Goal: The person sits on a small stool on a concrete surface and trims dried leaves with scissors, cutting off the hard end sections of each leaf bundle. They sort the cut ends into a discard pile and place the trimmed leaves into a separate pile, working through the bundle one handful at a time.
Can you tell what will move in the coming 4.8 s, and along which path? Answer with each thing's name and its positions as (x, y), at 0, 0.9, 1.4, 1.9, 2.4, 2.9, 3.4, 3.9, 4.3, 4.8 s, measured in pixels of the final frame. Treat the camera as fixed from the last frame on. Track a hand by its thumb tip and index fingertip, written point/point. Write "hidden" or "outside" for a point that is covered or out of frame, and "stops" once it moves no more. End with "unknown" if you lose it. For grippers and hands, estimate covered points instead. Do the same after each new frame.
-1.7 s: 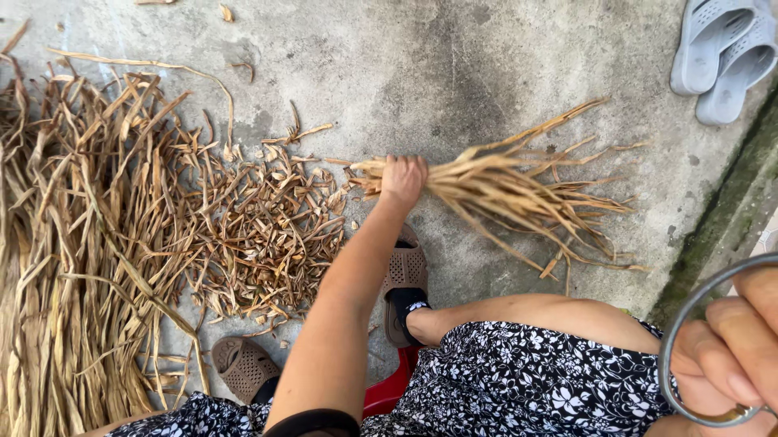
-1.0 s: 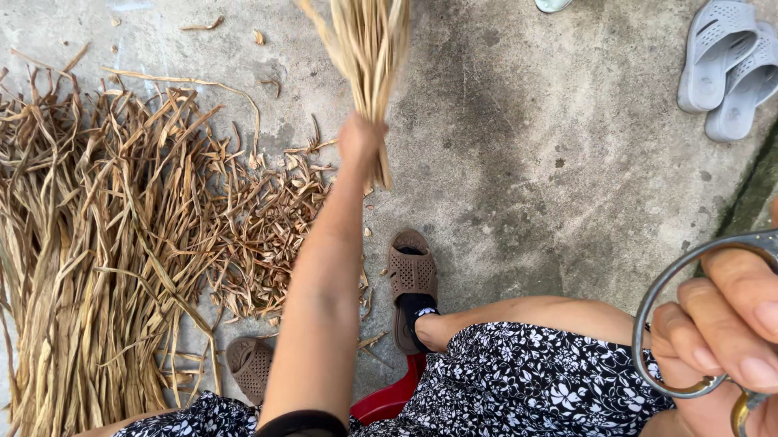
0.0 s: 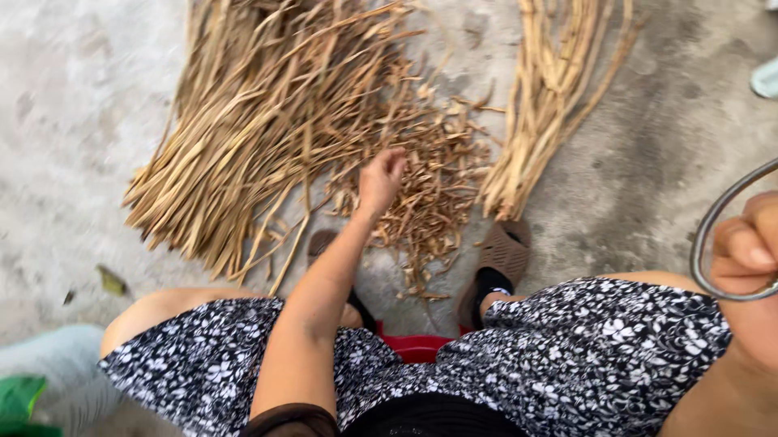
metal scissors: (742, 218) (684, 134) (657, 74) (638, 43) (565, 7) (407, 102) (506, 63) (481, 58) (523, 37) (494, 29)
handful of broad-ended dried leaves: hidden hidden hidden (264, 150) (178, 164) (259, 136) (455, 65) (400, 84) (335, 86) (348, 104)
left hand: (408, 153)/(406, 143) (259, 196)/(235, 185) (244, 192)/(238, 185) (271, 180)/(257, 184) (161, 105)/(186, 108) (169, 75)/(200, 53) (378, 113)/(384, 127) (396, 147)/(401, 109) (365, 130)/(365, 110) (378, 144)/(386, 137)
right hand: outside (721, 109)/(699, 118) (658, 81)/(647, 69) (617, 62)/(608, 49) (538, 47)/(535, 19) (355, 199)/(382, 92) (433, 92)/(437, 50) (431, 90)/(433, 77) (438, 102)/(474, 38) (413, 102)/(442, 47)

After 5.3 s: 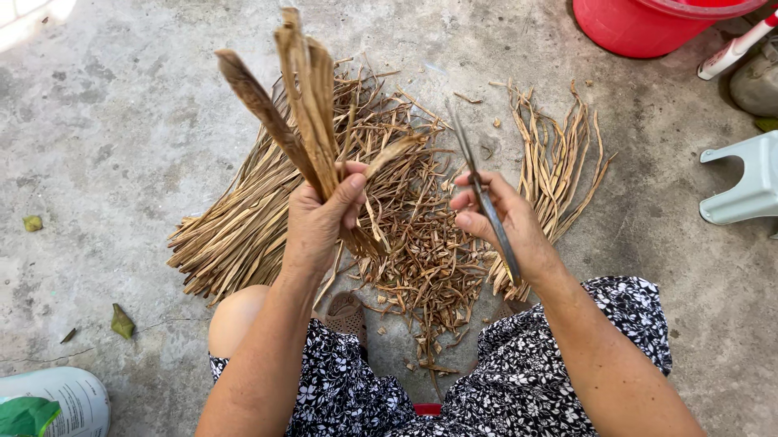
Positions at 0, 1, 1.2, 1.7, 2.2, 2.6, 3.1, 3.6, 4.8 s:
metal scissors: (480, 192) (496, 165) (511, 161) (541, 151) (505, 167) (484, 185) (492, 217) (476, 206) (458, 230)
handful of broad-ended dried leaves: (316, 152) (404, 193) (423, 204) (429, 214) (436, 238) (436, 256) (421, 237) (375, 203) (377, 212)
left hand: (359, 179)/(364, 172) (413, 218)/(422, 223) (425, 229)/(431, 238) (426, 243)/(430, 255) (431, 280)/(450, 278) (436, 295)/(445, 290) (432, 259)/(440, 261) (394, 214)/(411, 210) (397, 228)/(410, 227)
right hand: (458, 218)/(459, 185) (452, 208)/(468, 169) (458, 201)/(478, 165) (478, 189)/(501, 153) (458, 213)/(473, 162) (439, 237)/(443, 178) (465, 228)/(469, 174) (467, 255)/(467, 185) (448, 268)/(450, 225)

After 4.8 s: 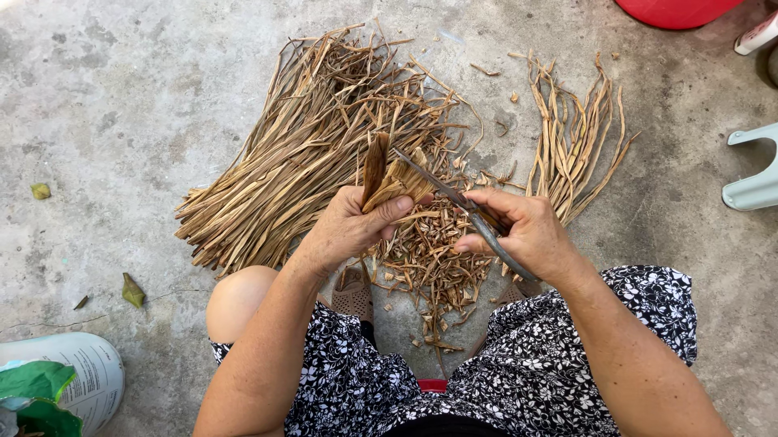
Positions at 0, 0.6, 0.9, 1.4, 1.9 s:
metal scissors: (472, 209) (462, 208) (463, 210) (496, 205) (483, 211)
handful of broad-ended dried leaves: (389, 188) (385, 182) (395, 191) (406, 206) (416, 207)
left hand: (409, 205)/(422, 204) (407, 196)/(412, 209) (418, 209)/(418, 215) (405, 206)/(417, 229) (408, 205)/(425, 215)
right hand: (460, 248)/(463, 204) (454, 255)/(463, 201) (449, 254)/(459, 199) (471, 245)/(472, 189) (467, 250)/(467, 210)

